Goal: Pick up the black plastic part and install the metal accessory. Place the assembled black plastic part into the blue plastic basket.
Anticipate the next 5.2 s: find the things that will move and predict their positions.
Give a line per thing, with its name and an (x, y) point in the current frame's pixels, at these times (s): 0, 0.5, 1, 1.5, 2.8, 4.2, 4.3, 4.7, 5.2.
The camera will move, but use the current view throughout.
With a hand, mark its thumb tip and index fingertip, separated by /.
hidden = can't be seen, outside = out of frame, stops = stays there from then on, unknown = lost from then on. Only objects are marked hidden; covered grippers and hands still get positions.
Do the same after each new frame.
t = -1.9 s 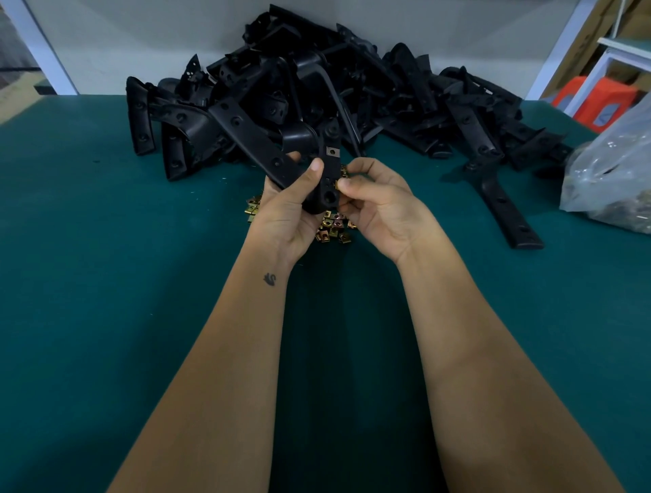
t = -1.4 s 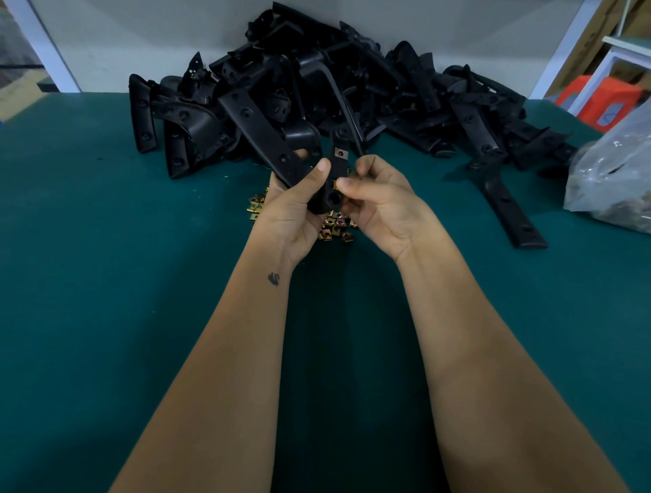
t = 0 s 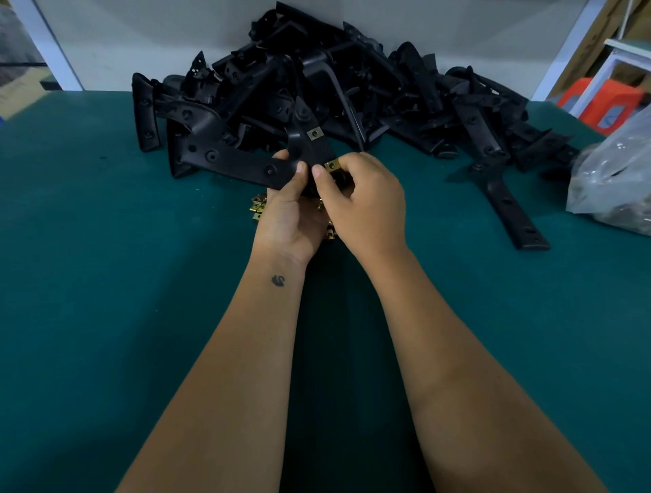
black angled plastic part: (273, 171) (303, 169) (286, 163) (357, 169) outside hidden hidden hidden hidden
black angled plastic part: hidden hidden hidden hidden hidden hidden hidden (412, 129) (449, 131)
brass metal clip: (332, 165) (341, 165) (350, 166) (432, 171) hidden hidden hidden hidden hidden
left hand: (308, 169)/(304, 149) (337, 175)/(327, 152) (308, 160)/(314, 142) (369, 169)/(370, 158) outside (351, 198)/(370, 193) (355, 198)/(373, 195) (352, 200)/(373, 194) (347, 200)/(366, 194)
right hand: (319, 165)/(331, 182) (345, 155)/(351, 157) (328, 170)/(327, 173) (379, 184)/(382, 171) outside (375, 145)/(382, 111) (371, 144)/(376, 121) (415, 140)/(419, 145) (454, 172)/(465, 166)

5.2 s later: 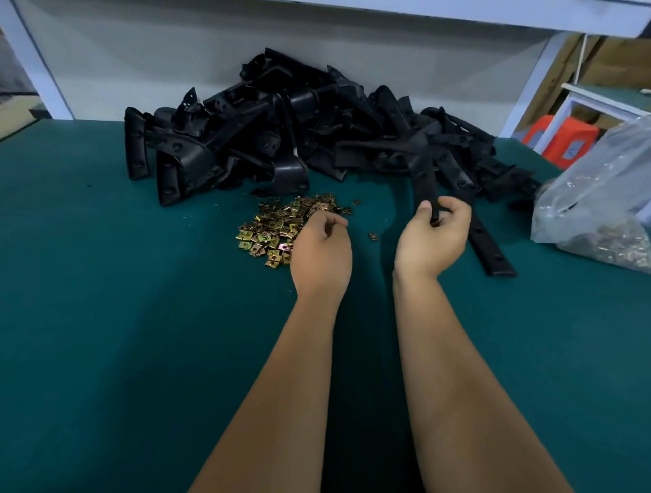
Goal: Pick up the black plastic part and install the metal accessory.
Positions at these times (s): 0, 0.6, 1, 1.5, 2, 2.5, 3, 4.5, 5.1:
black angled plastic part: (423, 168) (468, 165) (385, 164) (366, 224) (270, 179) (224, 200) (261, 191) (271, 194) (293, 180)
black angled plastic part: (366, 155) (385, 172) (387, 221) stops
brass metal clip: hidden hidden hidden hidden hidden hidden (317, 232) (327, 209) (332, 205)
left hand: (330, 230)/(348, 224) (335, 230)/(354, 229) (332, 215)/(351, 206) (341, 220)/(334, 205) (273, 195)/(278, 195) (248, 200)/(248, 199) (282, 203)/(276, 202) (304, 201)/(252, 182) (326, 213)/(333, 201)
right hand: (429, 204)/(438, 199) (474, 209)/(490, 198) (441, 192)/(450, 183) (422, 180)/(421, 176) (356, 194)/(340, 190) (318, 231)/(307, 220) (320, 233)/(321, 221) (336, 207)/(332, 179) (340, 209)/(339, 192)

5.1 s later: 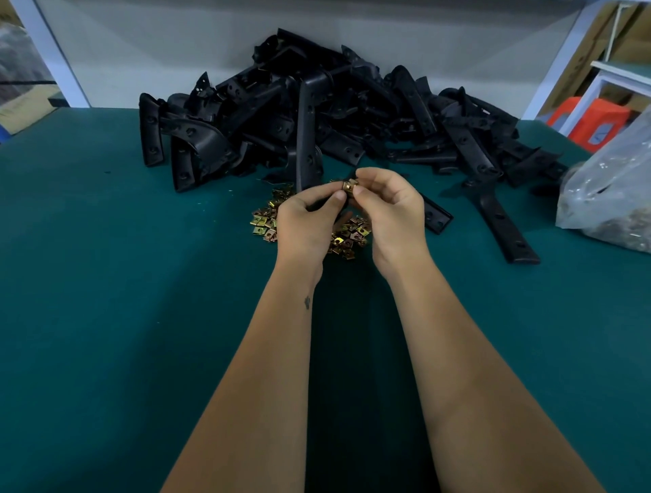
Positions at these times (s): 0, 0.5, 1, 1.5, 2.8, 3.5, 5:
black angled plastic part: (307, 163) (312, 168) (307, 166) (251, 167) (254, 179) (297, 169) (301, 178)
brass metal clip: (348, 187) (342, 189) (341, 187) (399, 199) (392, 216) hidden hidden
brass metal clip: hidden hidden hidden hidden (316, 212) (343, 184) (355, 185)
left hand: (341, 197)/(348, 185) (334, 194)/(343, 191) (333, 193)/(341, 189) (277, 175)/(253, 156) (289, 186)/(278, 174) (326, 200)/(338, 185) (310, 191)/(314, 195)
right hand: (355, 193)/(355, 175) (344, 196)/(336, 179) (342, 193)/(340, 181) (396, 198)/(405, 183) (319, 216)/(315, 209) (348, 191)/(344, 173) (362, 191)/(357, 185)

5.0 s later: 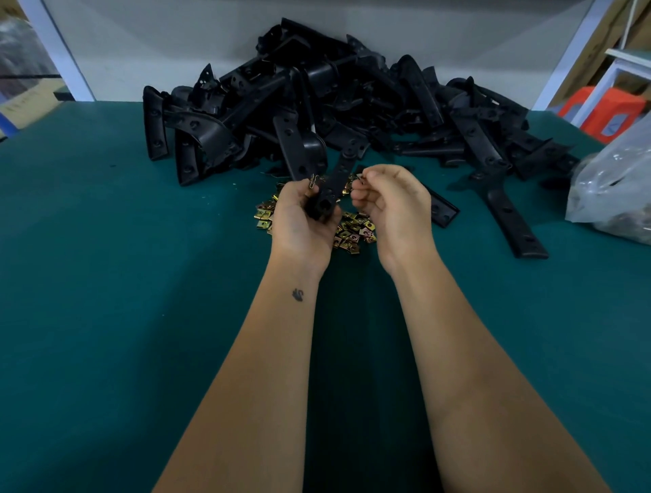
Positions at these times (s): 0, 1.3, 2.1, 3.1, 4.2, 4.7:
black angled plastic part: (305, 171) (310, 158) (317, 161) (314, 166) stops
brass metal clip: (359, 178) (360, 177) (371, 173) (370, 174) (365, 169) (369, 164)
left hand: (314, 185)/(318, 188) (337, 177)/(334, 158) (353, 184)/(356, 162) (356, 190)/(358, 165) (353, 187)/(357, 163) (347, 193)/(353, 160)
right hand: (367, 184)/(361, 177) (359, 182)/(357, 170) (368, 178)/(367, 175) (366, 179)/(366, 180) (355, 175)/(353, 174) (346, 170)/(356, 191)

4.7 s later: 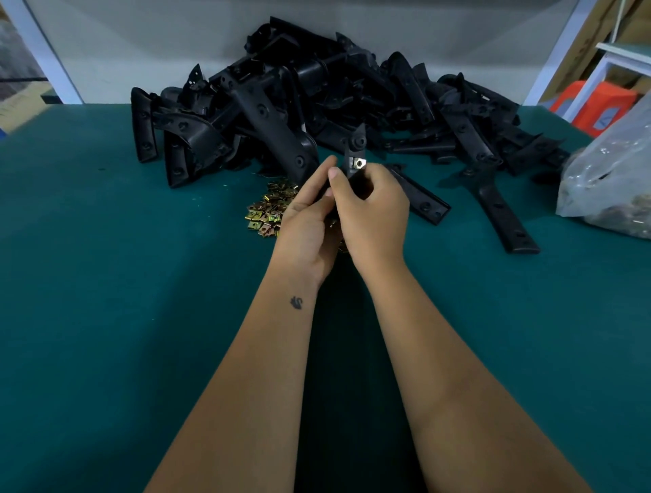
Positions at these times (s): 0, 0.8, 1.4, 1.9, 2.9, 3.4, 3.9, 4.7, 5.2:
black angled plastic part: (302, 165) (315, 173) (309, 166) (245, 173) (270, 167) (272, 168) (272, 169) (284, 165) (292, 167)
brass metal clip: (358, 163) (369, 173) (366, 164) (265, 143) (307, 144) (311, 146) (312, 146) (329, 149) (338, 150)
left hand: (337, 192)/(342, 159) (349, 201)/(357, 170) (344, 192)/(350, 163) (267, 182)/(260, 154) (291, 181)/(298, 154) (296, 182)/(301, 155) (296, 184)/(299, 155) (308, 184)/(316, 153) (330, 186)/(325, 154)
right hand: (335, 169)/(346, 189) (352, 166)/(362, 200) (349, 165)/(353, 173) (276, 219)/(272, 216) (334, 183)/(335, 180) (350, 180)/(341, 174) (342, 187)/(340, 173) (337, 188)/(339, 178) (337, 188)/(344, 172)

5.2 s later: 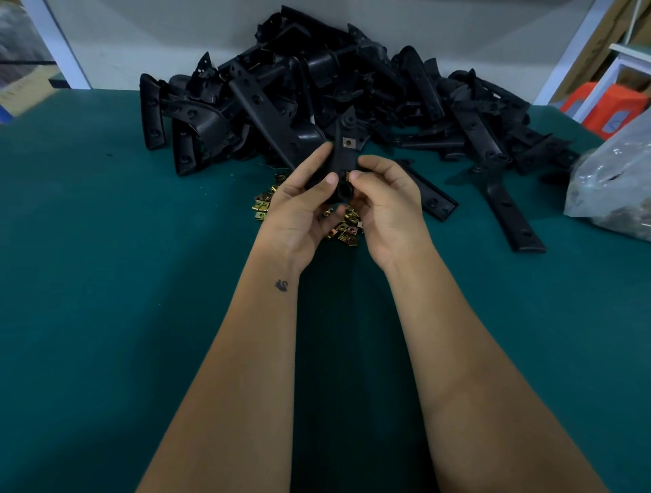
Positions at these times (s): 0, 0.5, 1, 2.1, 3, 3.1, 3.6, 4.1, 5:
black angled plastic part: (302, 158) (302, 162) (301, 172) (302, 170) (301, 167) (304, 166) (311, 171) (303, 170) (370, 180)
brass metal clip: (349, 142) (341, 137) (334, 137) (334, 133) (333, 130) (341, 134) (355, 151) (332, 131) (415, 138)
brass metal clip: (349, 177) (343, 167) (350, 161) (353, 163) (353, 161) (358, 167) (369, 185) (352, 161) (435, 168)
left hand: (339, 178)/(335, 145) (335, 184)/(302, 129) (340, 186)/(252, 138) (333, 180)/(253, 139) (322, 188)/(260, 136) (326, 189)/(264, 133) (337, 195)/(278, 135) (325, 188)/(255, 149) (350, 169)/(354, 177)
right hand: (346, 181)/(353, 164) (346, 162)/(345, 174) (343, 168)/(345, 172) (340, 169)/(349, 172) (333, 165)/(362, 137) (334, 166)/(366, 133) (344, 165)/(355, 154) (335, 170)/(356, 163) (396, 189)/(402, 180)

